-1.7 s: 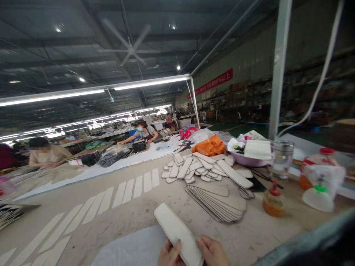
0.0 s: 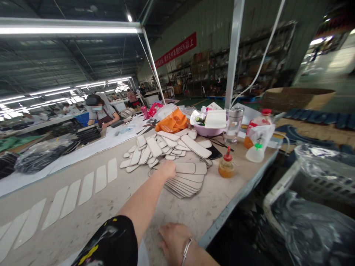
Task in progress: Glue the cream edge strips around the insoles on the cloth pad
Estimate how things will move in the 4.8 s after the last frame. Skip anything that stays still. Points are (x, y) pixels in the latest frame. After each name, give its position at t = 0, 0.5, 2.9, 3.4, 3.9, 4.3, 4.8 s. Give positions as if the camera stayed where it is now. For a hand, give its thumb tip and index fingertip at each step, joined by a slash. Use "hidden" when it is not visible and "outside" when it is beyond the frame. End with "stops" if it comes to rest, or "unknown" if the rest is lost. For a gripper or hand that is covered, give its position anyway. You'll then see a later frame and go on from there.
tan dark-edged insole: (182, 168) (175, 171) outside outside outside stops
left hand: (176, 172)/(175, 169) (173, 179)/(173, 177) unknown
right hand: (163, 245)/(163, 240) (165, 242)/(160, 235) (151, 262)/(143, 244) (149, 259)/(148, 234) (149, 257)/(146, 244) (153, 252)/(149, 231) (153, 252)/(149, 231)

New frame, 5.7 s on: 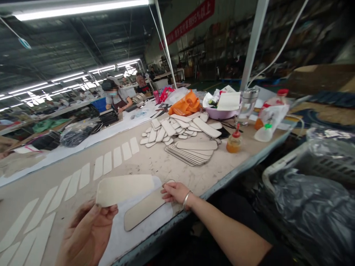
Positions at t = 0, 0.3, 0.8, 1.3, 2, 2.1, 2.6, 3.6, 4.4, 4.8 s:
cream strip: (125, 188) (140, 199) (150, 203) stops
left hand: (101, 205)/(95, 203) (109, 219)/(104, 216) (126, 223)/(126, 229) (126, 222)/(126, 231) (127, 225)/(124, 233) (127, 224)/(124, 233) (128, 224)/(124, 234) (125, 228)/(124, 227) (126, 238)/(131, 228) (126, 238)/(131, 228)
right hand: (163, 184)/(162, 189) (168, 182)/(166, 185) (171, 184)/(174, 181) (170, 185)/(175, 185) stops

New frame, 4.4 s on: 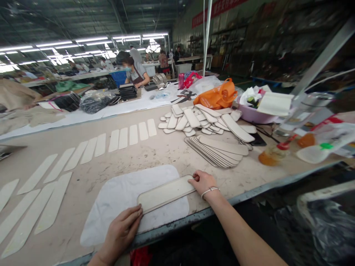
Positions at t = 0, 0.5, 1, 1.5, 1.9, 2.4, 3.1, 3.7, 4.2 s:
tan dark-edged insole: (166, 194) (166, 194) (166, 194) (166, 194) (166, 194) (166, 194) (175, 198) (183, 206) (169, 208)
cream strip: (166, 193) (166, 193) (167, 193) (167, 193) (167, 193) (167, 193) (174, 198) (183, 206) (168, 209)
left hand: (139, 220)/(144, 211) (139, 219)/(145, 211) (141, 220)/(145, 212) (133, 213)/(136, 206) (181, 217)/(174, 191) (152, 216)/(154, 197) (161, 206)/(162, 208) (166, 216)/(169, 219) (145, 193)/(146, 190)
right hand: (191, 180)/(194, 178) (192, 179)/(194, 180) (159, 225)/(158, 196) (183, 195)/(186, 175) (183, 195)/(186, 176) (185, 190)/(189, 173) (199, 173)/(195, 177) (205, 171)/(201, 180) (209, 176)/(205, 180)

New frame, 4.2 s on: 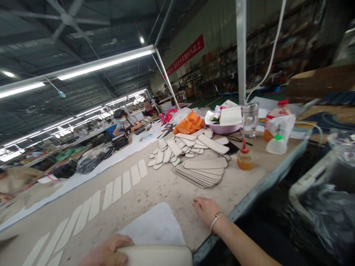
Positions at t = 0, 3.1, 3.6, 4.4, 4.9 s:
tan dark-edged insole: (155, 256) (176, 149) stops
cream strip: (155, 258) (176, 149) stops
tan dark-edged insole: (204, 163) (166, 236) (169, 244) stops
cream strip: (55, 259) (101, 256) (146, 253) (167, 233) (168, 233)
left hand: (127, 245)/(131, 242) outside (106, 265)/(107, 263) (141, 234)/(138, 242) (143, 237)/(142, 240)
right hand: (194, 203)/(194, 208) (183, 215)/(182, 215) (185, 206)/(183, 207) (197, 221)/(196, 217) (196, 221)/(196, 218)

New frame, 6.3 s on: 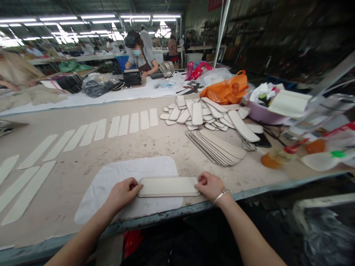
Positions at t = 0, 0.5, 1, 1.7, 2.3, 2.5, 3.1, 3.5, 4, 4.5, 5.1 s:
left hand: (140, 185)/(136, 189) (141, 185)/(136, 189) (141, 185)/(136, 188) (140, 186)/(136, 187) (139, 189)/(144, 186) (139, 190)/(145, 186) (138, 192)/(142, 187) (158, 201)/(162, 199) (156, 201)/(162, 199) (157, 201)/(163, 200) (155, 199)/(158, 195)
right hand: (199, 185)/(200, 182) (200, 186)/(200, 183) (200, 186)/(199, 183) (199, 186)/(198, 183) (189, 185)/(187, 170) (164, 208)/(162, 185) (185, 198)/(180, 190) (179, 196)/(174, 195) (180, 195)/(174, 191) (162, 213)/(162, 185) (189, 190)/(193, 178)

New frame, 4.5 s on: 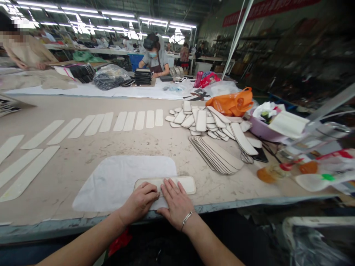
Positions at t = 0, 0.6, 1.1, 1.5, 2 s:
tan dark-edged insole: (165, 187) (170, 190) (170, 192) (182, 201) (194, 202)
cream strip: (165, 186) (170, 189) (170, 192) (182, 201) (195, 203)
left hand: (156, 198)/(161, 198) (155, 196)/(157, 192) (162, 186)/(162, 183) (174, 195)/(164, 198) (179, 215)/(175, 219)
right hand: (159, 210)/(163, 184) (187, 192)/(192, 181) (195, 179)/(196, 171) (205, 174)/(201, 179) (218, 172)/(209, 173)

